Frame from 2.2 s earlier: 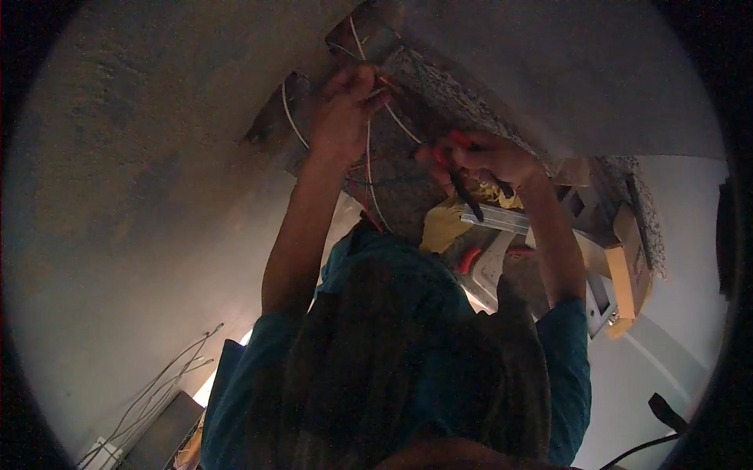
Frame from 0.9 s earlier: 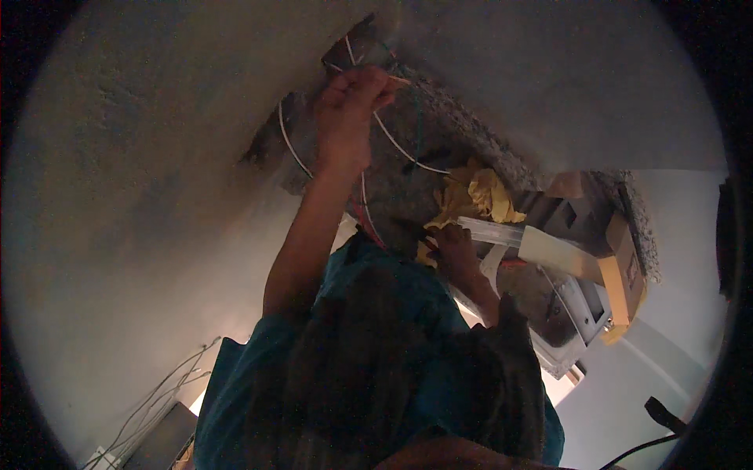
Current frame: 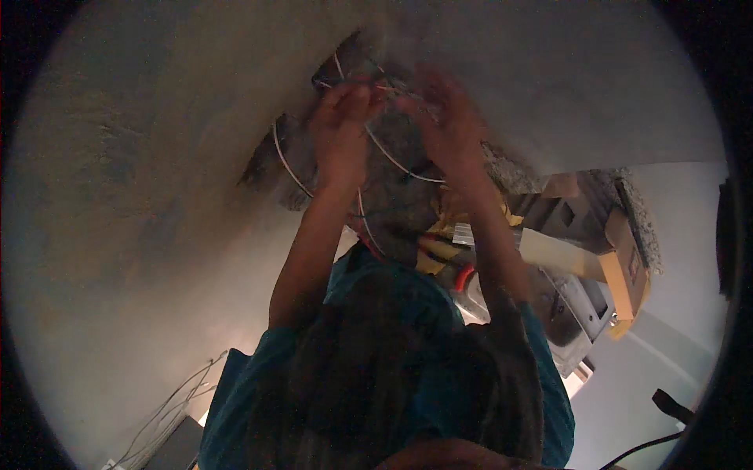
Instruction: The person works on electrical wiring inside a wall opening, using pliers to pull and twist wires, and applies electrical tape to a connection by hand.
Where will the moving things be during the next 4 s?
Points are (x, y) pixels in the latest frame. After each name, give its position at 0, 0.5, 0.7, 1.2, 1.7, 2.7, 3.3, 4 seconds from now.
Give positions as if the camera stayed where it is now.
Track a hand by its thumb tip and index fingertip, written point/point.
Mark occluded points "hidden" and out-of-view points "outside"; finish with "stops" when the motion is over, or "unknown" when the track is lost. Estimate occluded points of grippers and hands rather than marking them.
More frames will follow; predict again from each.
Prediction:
green wire: (382, 73) (379, 107) (378, 121) (369, 126) (394, 124) (404, 126) (402, 124) (459, 118)
left hand: (369, 92)/(367, 86) (362, 77)/(366, 76) (363, 78)/(361, 75) (364, 93)/(365, 88) (376, 91)/(374, 83) (386, 106)/(379, 86) (376, 88)/(375, 60) (384, 79)/(378, 74)
right hand: (411, 99)/(427, 80) (384, 114)/(384, 101) (386, 107)/(382, 97) (393, 83)/(389, 88) (389, 69)/(389, 63) (387, 74)/(384, 67) (386, 75)/(384, 68) (386, 94)/(386, 87)

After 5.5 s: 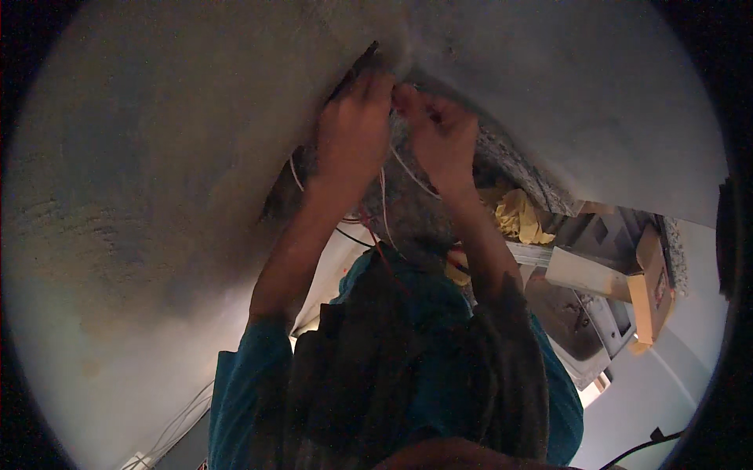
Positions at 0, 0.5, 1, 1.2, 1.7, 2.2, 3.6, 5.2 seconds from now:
green wire: (482, 132) (489, 134) (484, 134) (482, 137) (414, 109) (425, 162) (407, 86) (400, 88)
right hand: (402, 96)/(405, 97) (404, 94)/(397, 99) (408, 102)/(407, 95) (406, 104)/(410, 100) (432, 143)/(427, 130) (429, 113)/(411, 92) (410, 88)/(413, 64) (428, 106)/(406, 82)

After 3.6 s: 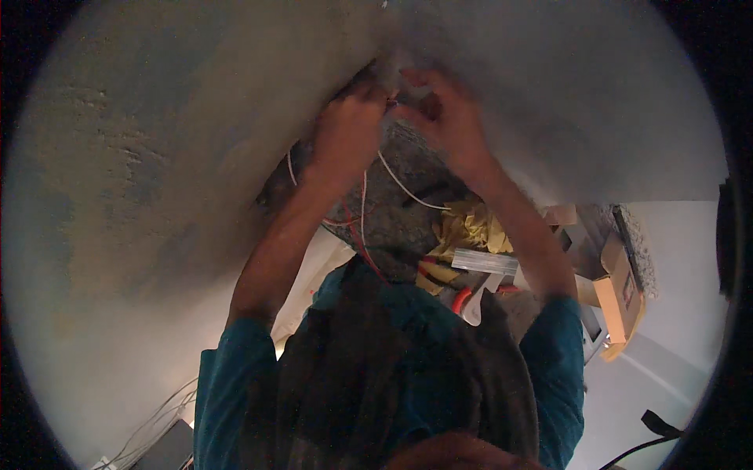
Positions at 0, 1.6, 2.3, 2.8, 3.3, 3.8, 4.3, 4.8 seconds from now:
left hand: (375, 109)/(379, 99) (373, 108)/(378, 97) (376, 109)/(380, 100) (370, 106)/(377, 93) (368, 103)/(379, 85) (364, 157)/(372, 132) (350, 275)/(350, 263) (359, 312)/(361, 304)
right hand: (400, 102)/(404, 82) (413, 120)/(396, 97) (401, 97)/(403, 95) (402, 107)/(396, 101) (392, 101)/(394, 97) (424, 123)/(420, 108) (500, 272)/(496, 263) (438, 279)/(431, 262)

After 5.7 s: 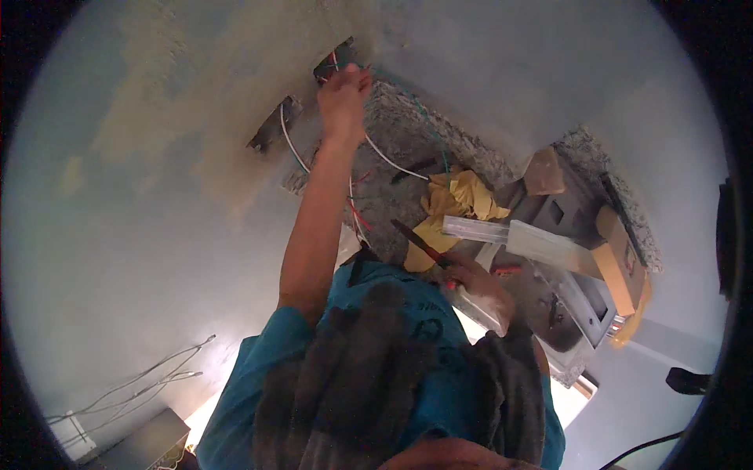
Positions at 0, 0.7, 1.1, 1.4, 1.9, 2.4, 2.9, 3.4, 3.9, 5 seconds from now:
red and black pliers: (435, 256) (451, 98) (439, 96) (436, 96) (435, 98) (435, 92) (434, 91) (423, 102) (422, 105) (394, 127)
green wire: (421, 108) (418, 99) (414, 101) (416, 104) (418, 107) (417, 109) (414, 111) (410, 116) (405, 114) (395, 111)
left hand: (346, 65)/(356, 71) (356, 61)/(367, 67) (359, 65)/(371, 75) (361, 65)/(373, 76) (362, 65)/(373, 76) (360, 65)/(371, 72) (357, 64)/(364, 67) (352, 66)/(358, 69) (340, 74)/(348, 59) (346, 71)/(352, 64)
right hand: (444, 275)/(437, 257) (468, 120)/(461, 99) (466, 117)/(443, 84) (456, 111)/(437, 82) (455, 115)/(437, 83) (464, 110)/(436, 78) (444, 105)/(434, 88) (432, 110)/(428, 117) (431, 112)/(425, 116) (406, 140)/(386, 140)

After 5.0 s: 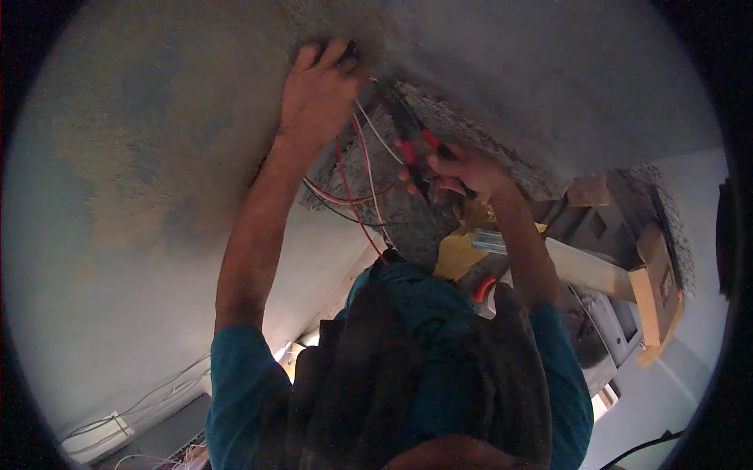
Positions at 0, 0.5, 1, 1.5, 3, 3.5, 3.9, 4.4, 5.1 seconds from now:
red and black pliers: (416, 141) (428, 151) (431, 127) (429, 117) (428, 129) (427, 126) (427, 128) (418, 138) (418, 137)
green wire: (416, 123) (452, 141) (453, 142) (454, 142) (454, 133) (452, 132) (450, 132) (453, 119) (464, 115)
left hand: (355, 82)/(362, 71) (358, 79)/(358, 67) (359, 61)/(359, 49) (362, 57)/(357, 51) (363, 59)/(361, 48) (358, 66)/(359, 62) (358, 67)/(360, 57) (363, 72)/(363, 61) (359, 82)/(359, 75)
right hand: (430, 157)/(410, 153) (432, 170)/(437, 140) (430, 142)/(445, 113) (436, 133)/(441, 100) (421, 148)/(433, 122) (419, 146)/(433, 117) (418, 147)/(433, 116) (410, 150)/(415, 149) (413, 156)/(418, 158)

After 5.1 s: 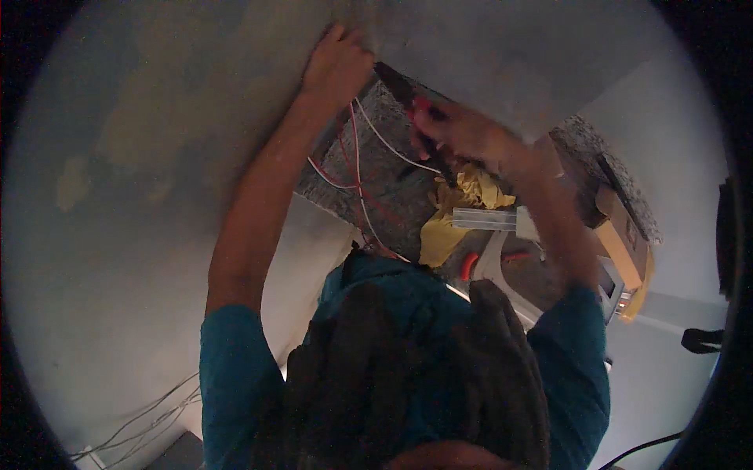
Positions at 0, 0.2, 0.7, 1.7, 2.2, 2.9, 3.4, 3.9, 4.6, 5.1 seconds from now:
red and black pliers: (420, 109) (431, 137) (413, 113) (419, 135) (413, 126) (414, 109) (420, 86) (429, 132) (396, 112) (390, 102)
green wire: (449, 99) (452, 129) (432, 107) (437, 130) (442, 127) (454, 100) (466, 63) (454, 62) (436, 77) (435, 75)
left hand: (362, 70)/(360, 65) (365, 64)/(363, 62) (351, 68)/(343, 63) (372, 57)/(371, 48) (370, 56)/(367, 51) (364, 58)/(366, 44) (353, 70)/(351, 68) (352, 62)/(351, 59) (352, 52)/(353, 41) (349, 54)/(339, 47)
right hand: (418, 122)/(417, 130) (429, 157)/(433, 138) (424, 128)/(428, 97) (415, 156)/(418, 133) (406, 142)/(419, 117) (412, 113)/(413, 116) (432, 70)/(420, 101) (439, 146)/(431, 137) (402, 126)/(404, 91) (390, 111)/(402, 82)

